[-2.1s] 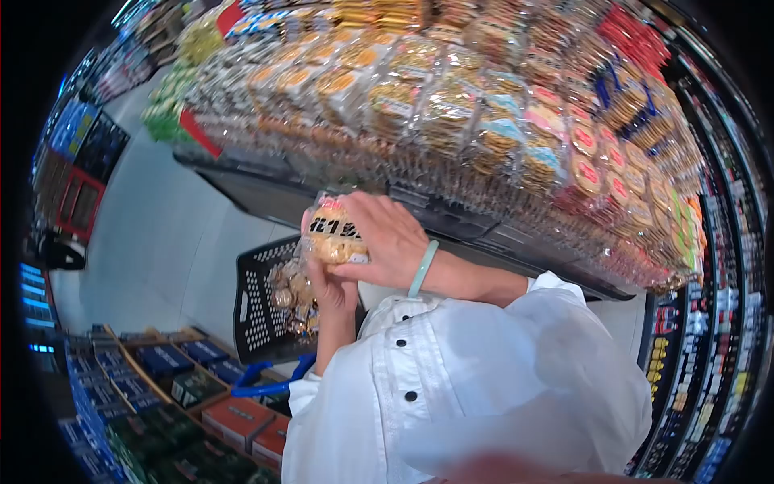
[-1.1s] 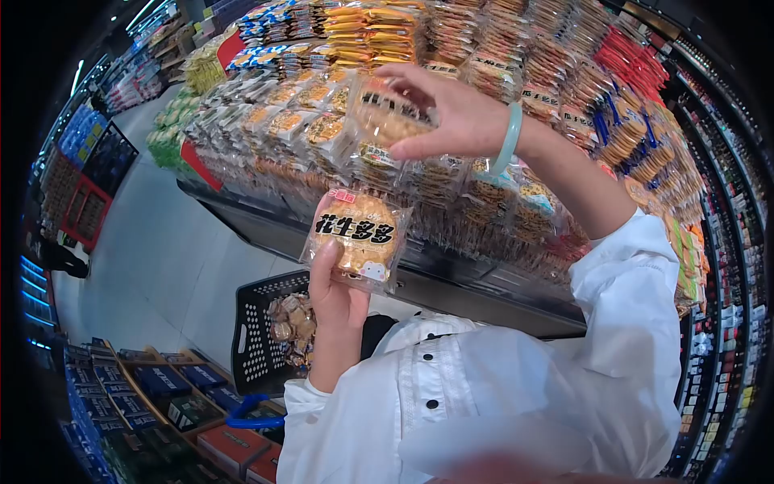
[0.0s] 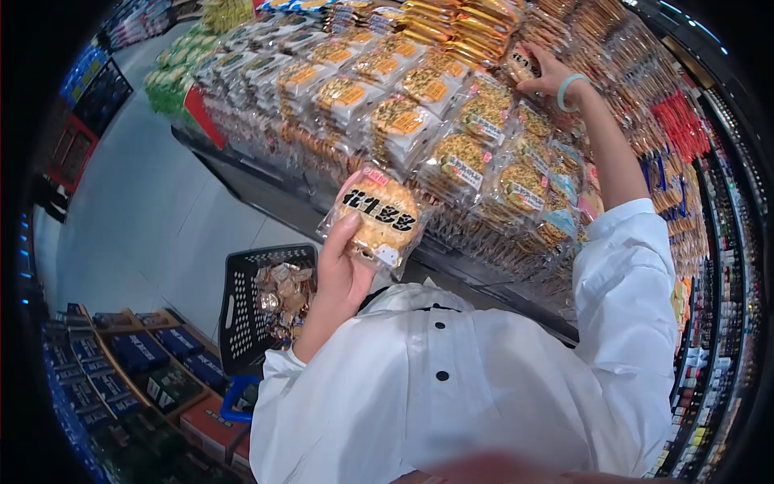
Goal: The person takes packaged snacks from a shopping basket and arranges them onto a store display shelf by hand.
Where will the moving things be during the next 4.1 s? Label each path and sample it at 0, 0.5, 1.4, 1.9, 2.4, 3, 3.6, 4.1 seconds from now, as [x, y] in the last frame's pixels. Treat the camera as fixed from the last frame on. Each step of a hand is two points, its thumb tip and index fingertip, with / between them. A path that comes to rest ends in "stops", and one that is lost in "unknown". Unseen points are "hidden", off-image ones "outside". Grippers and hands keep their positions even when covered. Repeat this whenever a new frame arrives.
clear peanut cracker packet: [522, 64] [518, 69] [534, 92] hidden hidden hidden hidden hidden
clear peanut cracker packet: [377, 219] [372, 230] [395, 220] [516, 52] [533, 45] [523, 62] stops
clear peanut cracker packet: hidden hidden hidden [391, 228] [375, 229] [379, 229] [387, 243] [393, 245]
left hand: [352, 212]/[365, 179] [342, 228]/[354, 196] [372, 221]/[358, 173] [358, 224]/[360, 182] [361, 222]/[351, 187] [366, 221]/[360, 187] [375, 232]/[373, 201] [380, 232]/[381, 204]
right hand: [517, 86]/[523, 43] [519, 89]/[517, 53] [425, 264]/[393, 158] [499, 95]/[532, 15] [518, 62]/[547, 19] [520, 81]/[525, 44] [523, 89]/[521, 50] [529, 83]/[532, 61]

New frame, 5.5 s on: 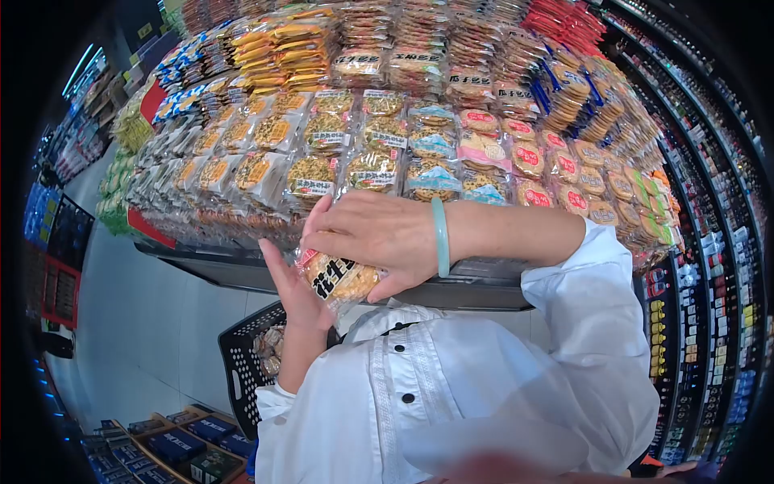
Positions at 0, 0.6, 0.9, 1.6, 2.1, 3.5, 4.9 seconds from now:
black shopping basket with blue handle: [254, 361] [254, 361] [254, 361] [254, 361] [254, 361] [254, 361] [236, 376]
clear peanut cracker packet: [339, 272] [466, 83] [451, 76] [353, 46] [348, 58] hidden hidden
left hand: [256, 237]/[328, 197] [279, 263]/[323, 236] [277, 274]/[311, 251] [262, 297]/[279, 282] [260, 293]/[274, 281] [288, 388]/[284, 381] [236, 453]/[225, 453]
right hand: [379, 291]/[315, 249] [465, 108]/[464, 49] [456, 99]/[454, 43] [357, 64]/[355, 25] [348, 69]/[344, 34] [438, 282]/[380, 260] [284, 338]/[296, 324]

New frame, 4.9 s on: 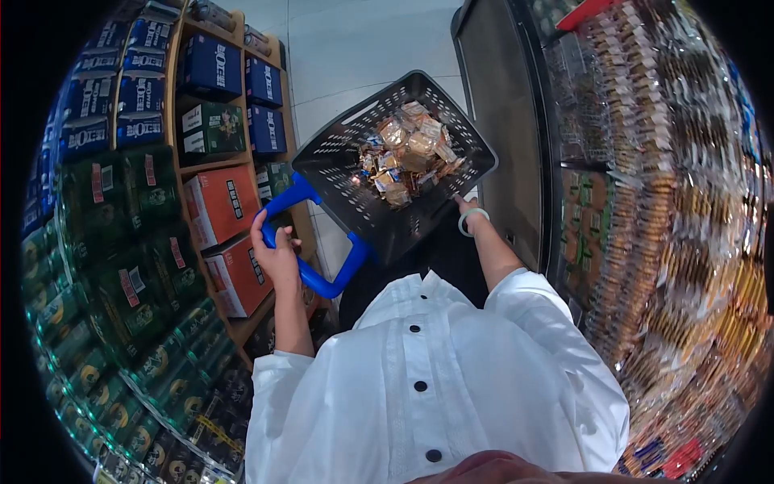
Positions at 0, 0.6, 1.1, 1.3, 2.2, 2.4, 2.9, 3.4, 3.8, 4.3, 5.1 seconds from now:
black shopping basket with blue handle: [393, 163] [405, 124] [393, 81] [390, 70] [386, 15] [392, 9] [392, 8] [389, 15] [386, 16] [391, 19] [391, 27]
left hand: [280, 229]/[266, 210] [305, 189]/[288, 176] [304, 115]/[290, 105] [296, 85]/[282, 76] [309, 31]/[296, 26] [313, 25]/[299, 24] [318, 19]/[303, 17] [316, 25]/[300, 24] [317, 23]/[298, 24] [317, 19]/[299, 21] [318, 16]/[299, 17]
right hand: [453, 194]/[470, 199] [466, 149]/[484, 135] [457, 86]/[473, 76] [456, 78]/[471, 71] [454, 31]/[460, 21] [426, 37]/[428, 33] [417, 51]/[416, 44] [406, 54]/[405, 53] [408, 76]/[403, 71] [407, 50]/[416, 46] [402, 39]/[426, 39]

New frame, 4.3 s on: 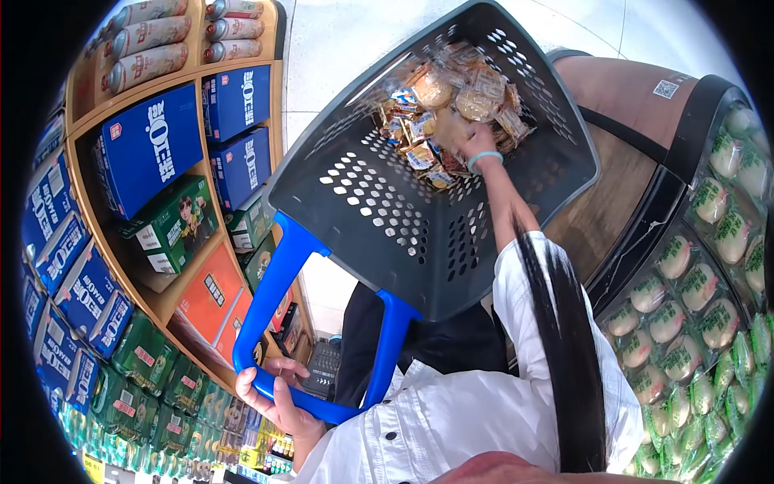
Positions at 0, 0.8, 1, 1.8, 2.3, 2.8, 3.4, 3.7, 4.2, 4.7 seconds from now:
black shopping basket with blue handle: [433, 160] [430, 164] [430, 163] [434, 143] [458, 80] stops
clear sunflower seed cracker packet: hidden hidden hidden [463, 149] outside outside outside outside outside outside
left hand: [274, 380]/[246, 367] [274, 378]/[245, 368] [275, 378]/[245, 367] [279, 372]/[245, 356] outside/[317, 445] outside outside outside outside outside
right hand: [451, 142]/[469, 128] [454, 111]/[491, 113] [451, 112]/[470, 116] [461, 177]/[502, 150] [402, 477]/outside outside outside outside outside outside

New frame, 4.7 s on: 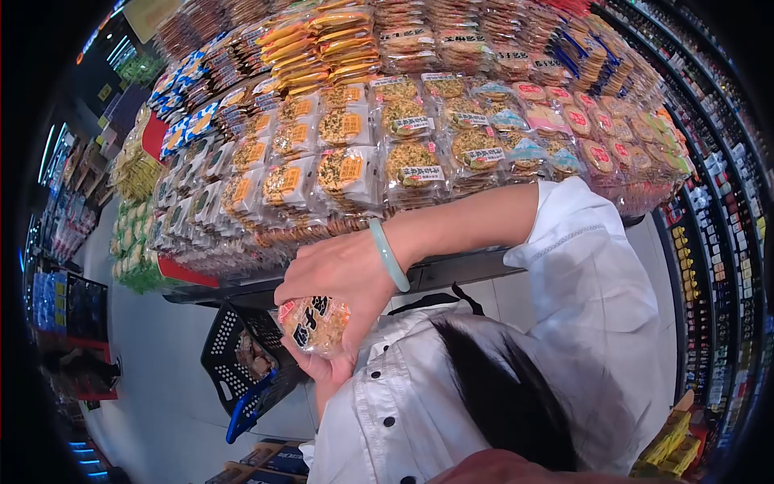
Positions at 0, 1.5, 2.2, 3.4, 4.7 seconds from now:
clear sunflower seed cracker packet: [314, 323] [513, 51] stops
clear sunflower seed cracker packet: hidden [418, 292] [427, 277] [478, 260] [481, 256]
left hand: [280, 335]/[298, 296] [403, 320]/[401, 288] [412, 304]/[413, 274] [463, 285]/[434, 259] [468, 277]/[431, 242]
right hand: [355, 347]/[289, 306] [521, 68]/[501, 31] [522, 67]/[508, 35] [534, 290]/[484, 252] [510, 268]/[458, 224]

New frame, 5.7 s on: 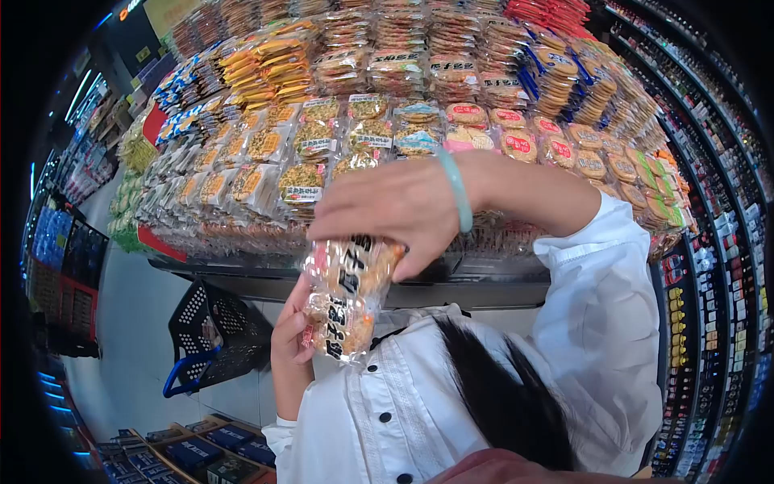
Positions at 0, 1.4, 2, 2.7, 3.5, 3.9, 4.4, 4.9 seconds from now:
clear sunflower seed cracker packet: [354, 264] [502, 76] [502, 78] [498, 77] [490, 75] hidden hidden hidden
clear sunflower seed cracker packet: [339, 327] [331, 313] [333, 308] [313, 284] [344, 299] [430, 90] [500, 67] [506, 70]
left hand: [295, 316]/[328, 263] [299, 300]/[313, 274] [302, 298]/[314, 270] [281, 281]/[283, 257] [255, 244]/[318, 213] [255, 260]/[295, 232] [280, 291]/[298, 276] [286, 293]/[300, 280]
right hand: [398, 271]/[320, 236] [513, 93]/[502, 57] [514, 97]/[494, 64] [408, 131]/[371, 103] [386, 291]/[321, 276] [455, 108]/[422, 53] [510, 85]/[499, 43] [513, 89]/[499, 47]

